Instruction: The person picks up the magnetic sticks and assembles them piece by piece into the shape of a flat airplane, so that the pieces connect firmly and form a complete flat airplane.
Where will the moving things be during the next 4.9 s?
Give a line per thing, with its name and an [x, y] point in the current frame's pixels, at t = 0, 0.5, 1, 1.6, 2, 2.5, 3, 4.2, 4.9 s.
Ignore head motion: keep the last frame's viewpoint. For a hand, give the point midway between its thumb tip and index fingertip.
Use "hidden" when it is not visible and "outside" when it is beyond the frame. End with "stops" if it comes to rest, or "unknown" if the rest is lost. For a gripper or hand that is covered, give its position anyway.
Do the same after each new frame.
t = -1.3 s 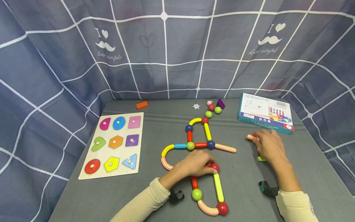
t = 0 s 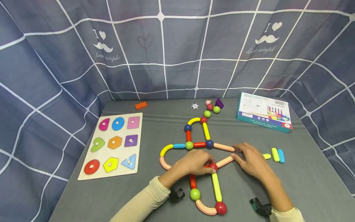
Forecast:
multicolored magnetic stick and ball assembly: [197, 160] [197, 160] [197, 160] [197, 161] [197, 161] [197, 161] [197, 161] [184, 161] [175, 159]
long peach magnetic stick: [224, 147] [224, 147] [224, 147] [224, 147] [224, 147] [225, 148] [225, 148] [211, 150] hidden
long peach magnetic stick: [226, 161] [227, 161] [227, 161] [227, 161] [227, 161] [227, 161] [227, 161] [212, 162] hidden
green magnetic ball: [216, 110] [216, 110] [217, 110] [229, 122] [242, 150] [239, 155] [240, 155] [225, 156] [216, 153]
left hand: [214, 170] [215, 170] [219, 169] [218, 168] [219, 168] [221, 161] [223, 150] [201, 146] [214, 155]
right hand: [233, 153] [225, 129] [217, 113] [226, 124] [239, 152] [236, 157] [236, 157] [221, 158] [257, 154]

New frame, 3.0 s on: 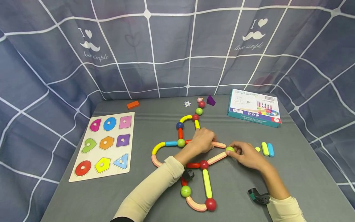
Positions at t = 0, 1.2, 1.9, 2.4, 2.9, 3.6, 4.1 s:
multicolored magnetic stick and ball assembly: [189, 158] [175, 158] [167, 157] stops
long peach magnetic stick: [217, 144] [202, 146] hidden hidden hidden hidden hidden
long peach magnetic stick: [217, 158] [203, 159] hidden hidden hidden hidden hidden
green magnetic ball: [230, 150] [216, 151] [206, 150] stops
short lime magnetic stick: [257, 149] [257, 149] [254, 151] [244, 149] [217, 145] [213, 143] [214, 144]
left hand: [214, 147] [192, 143] [206, 152] stops
right hand: [226, 153] [213, 154] [247, 150] [242, 151] [214, 147] [209, 132] [197, 113]

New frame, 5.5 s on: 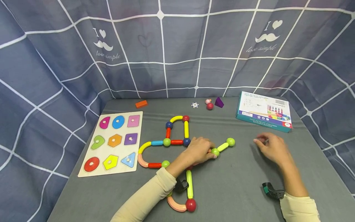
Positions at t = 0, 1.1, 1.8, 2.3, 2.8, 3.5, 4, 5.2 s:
red magnetic ball: [210, 106] [210, 106] [210, 106] [212, 112] [235, 145] [236, 159] [236, 162] [236, 162]
short blue magnetic stick: [281, 154] [281, 154] [281, 154] [281, 154] [281, 154] [281, 154] [281, 155] [236, 150]
right hand: [255, 140] [225, 161] [212, 111] [211, 113] [233, 147] [235, 163] [285, 153] [237, 152]

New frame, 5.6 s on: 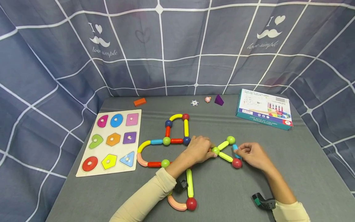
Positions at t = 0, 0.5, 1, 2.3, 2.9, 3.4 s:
multicolored magnetic stick and ball assembly: [174, 157] [174, 157] [180, 157] [195, 151] [197, 151] hidden
long peach magnetic stick: hidden hidden [209, 147] [221, 140] [225, 141] hidden
long peach magnetic stick: hidden hidden [208, 158] [222, 152] [226, 154] hidden
green magnetic ball: [215, 151] [215, 151] [221, 152] [235, 145] [239, 149] hidden
short lime magnetic stick: [223, 146] [223, 146] [230, 147] [242, 140] [248, 145] hidden
green magnetic ball: [231, 140] [231, 140] [238, 142] [250, 135] [257, 142] hidden
short lime magnetic stick: [226, 157] [226, 157] [233, 158] [246, 151] [250, 156] hidden
red magnetic ball: [237, 163] [237, 163] [244, 164] [257, 156] [260, 163] hidden
short blue magnetic stick: [236, 151] [233, 150] [240, 152] [252, 144] [258, 152] hidden
left hand: [216, 153] [216, 153] [211, 148] [180, 138] [186, 137] unknown
right hand: [236, 154] [234, 153] [242, 154] [253, 146] [259, 154] unknown

